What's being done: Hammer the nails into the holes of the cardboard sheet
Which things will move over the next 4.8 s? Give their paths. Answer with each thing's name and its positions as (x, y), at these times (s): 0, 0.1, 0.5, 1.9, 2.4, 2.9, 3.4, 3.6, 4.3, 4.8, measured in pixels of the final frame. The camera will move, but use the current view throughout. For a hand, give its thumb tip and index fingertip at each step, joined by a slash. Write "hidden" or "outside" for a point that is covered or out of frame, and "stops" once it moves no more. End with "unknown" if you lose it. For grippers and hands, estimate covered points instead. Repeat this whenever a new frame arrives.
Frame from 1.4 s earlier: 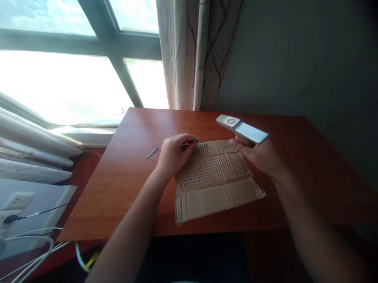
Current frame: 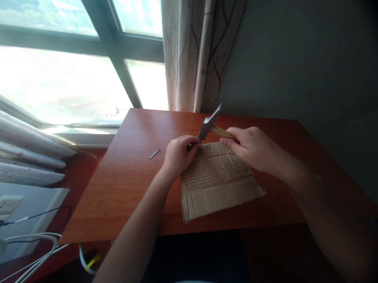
wooden-handled hammer: (217, 130) (220, 128) (220, 128) (219, 128) (214, 135) (214, 136) (273, 121) (308, 119) (313, 127) (308, 128)
left hand: (198, 145)/(201, 145) (198, 145)/(201, 145) (198, 145)/(200, 145) (200, 147)/(198, 149) (199, 147)/(198, 148) (199, 147)/(198, 148) (199, 147)/(197, 149) (199, 147)/(197, 149) (185, 136)/(184, 137) (158, 150)/(155, 151)
right hand: (222, 140)/(235, 147) (223, 139)/(237, 146) (223, 140)/(236, 147) (223, 139)/(236, 147) (219, 144)/(230, 152) (217, 146)/(227, 153) (252, 123)/(247, 136) (280, 114)/(276, 131) (283, 123)/(283, 140) (279, 124)/(280, 141)

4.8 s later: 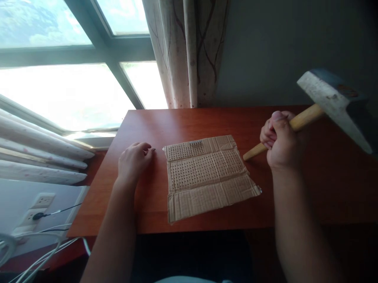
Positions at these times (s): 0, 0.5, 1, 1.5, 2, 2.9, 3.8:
wooden-handled hammer: (310, 116) (299, 119) (298, 122) (310, 124) (309, 127) (307, 125) (326, 129)
metal nail: hidden (154, 150) (155, 150) (156, 150) (158, 149) (158, 150) (156, 140)
left hand: (153, 150)/(152, 150) (151, 152)/(152, 152) (153, 151)/(154, 152) (155, 151)/(155, 152) (156, 151)/(156, 152) (157, 151)/(158, 153) (160, 140)/(156, 136)
right hand: (273, 113)/(277, 133) (263, 116)/(267, 135) (263, 118)/(267, 137) (270, 119)/(273, 139) (270, 120)/(272, 140) (268, 120)/(272, 139) (280, 121)/(282, 142)

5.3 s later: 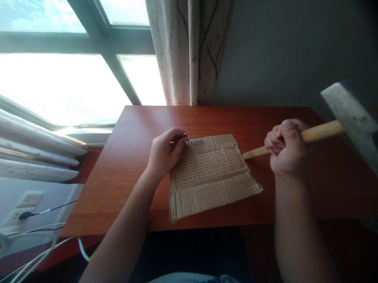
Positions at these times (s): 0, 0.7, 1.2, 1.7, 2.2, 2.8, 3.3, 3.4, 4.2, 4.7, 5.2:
wooden-handled hammer: (326, 130) (326, 130) (326, 130) (325, 130) (255, 118) (209, 115) (206, 118) (203, 123) (201, 127) stops
right hand: (284, 121)/(283, 141) (283, 120)/(284, 141) (282, 121)/(284, 142) (282, 120)/(283, 142) (236, 125)/(243, 134) (211, 127)/(229, 135) (209, 128)/(225, 137) (209, 131)/(223, 139) (207, 136)/(218, 143) (207, 137)/(219, 144) (204, 138)/(216, 145)

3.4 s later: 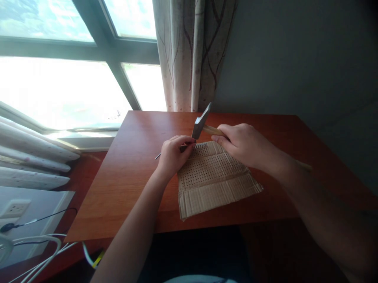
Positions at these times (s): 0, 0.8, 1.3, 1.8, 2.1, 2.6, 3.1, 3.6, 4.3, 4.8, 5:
wooden-handled hammer: (210, 129) (207, 133) (209, 134) (208, 134) (207, 137) (242, 114) (263, 125) (299, 127) (286, 134) (284, 136) (289, 137)
left hand: (193, 145)/(195, 144) (193, 147)/(196, 146) (192, 149)/(194, 145) (192, 148)/(194, 146) (192, 148)/(194, 146) (192, 148)/(193, 147) (192, 148)/(193, 146) (179, 141)/(181, 138) (156, 161)/(157, 158) (161, 158)/(161, 159) (161, 158)/(161, 160)
right hand: (215, 136)/(228, 143) (213, 140)/(223, 147) (213, 141)/(223, 148) (210, 142)/(220, 148) (210, 143)/(220, 149) (237, 121)/(243, 134) (251, 130)/(257, 140) (276, 123)/(268, 135) (260, 134)/(255, 141) (258, 138)/(253, 143) (262, 138)/(257, 143)

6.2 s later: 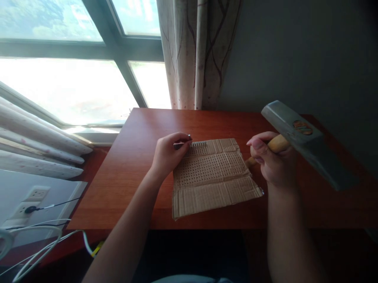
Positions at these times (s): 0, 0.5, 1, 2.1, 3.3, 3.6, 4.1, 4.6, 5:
wooden-handled hammer: (283, 141) (280, 140) (279, 143) (240, 131) (205, 126) (204, 128) (210, 120) (204, 127) (205, 120)
metal nail: (190, 140) (190, 139) (190, 140) (188, 141) (185, 142) (183, 143) (180, 146) stops
right hand: (253, 141)/(250, 146) (252, 139)/(250, 145) (251, 141)/(248, 146) (234, 138)/(240, 146) (209, 137)/(224, 145) (209, 138)/(222, 146) (213, 132)/(230, 141) (210, 137)/(223, 145) (209, 130)/(224, 138)

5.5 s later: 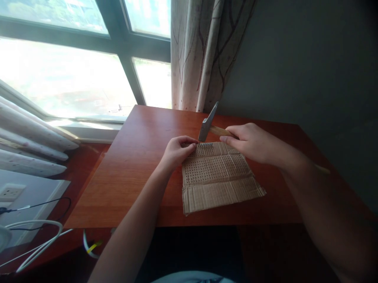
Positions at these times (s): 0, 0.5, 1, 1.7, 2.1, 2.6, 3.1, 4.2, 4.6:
wooden-handled hammer: (216, 130) (217, 132) (218, 124) (217, 127) (214, 131) (213, 134) (214, 135) (247, 137) (252, 156)
left hand: (198, 146)/(199, 144) (198, 146)/(199, 144) (199, 146)/(198, 145) (198, 146)/(198, 145) (198, 145)/(199, 145) (198, 146)/(198, 145) (198, 146)/(199, 145) (198, 144)/(198, 143) (195, 138)/(193, 140)
right hand: (220, 139)/(235, 146) (222, 141)/(235, 150) (222, 133)/(234, 141) (220, 136)/(233, 144) (219, 140)/(230, 148) (218, 142)/(228, 150) (217, 142)/(228, 151) (243, 144)/(242, 138) (244, 151)/(246, 145)

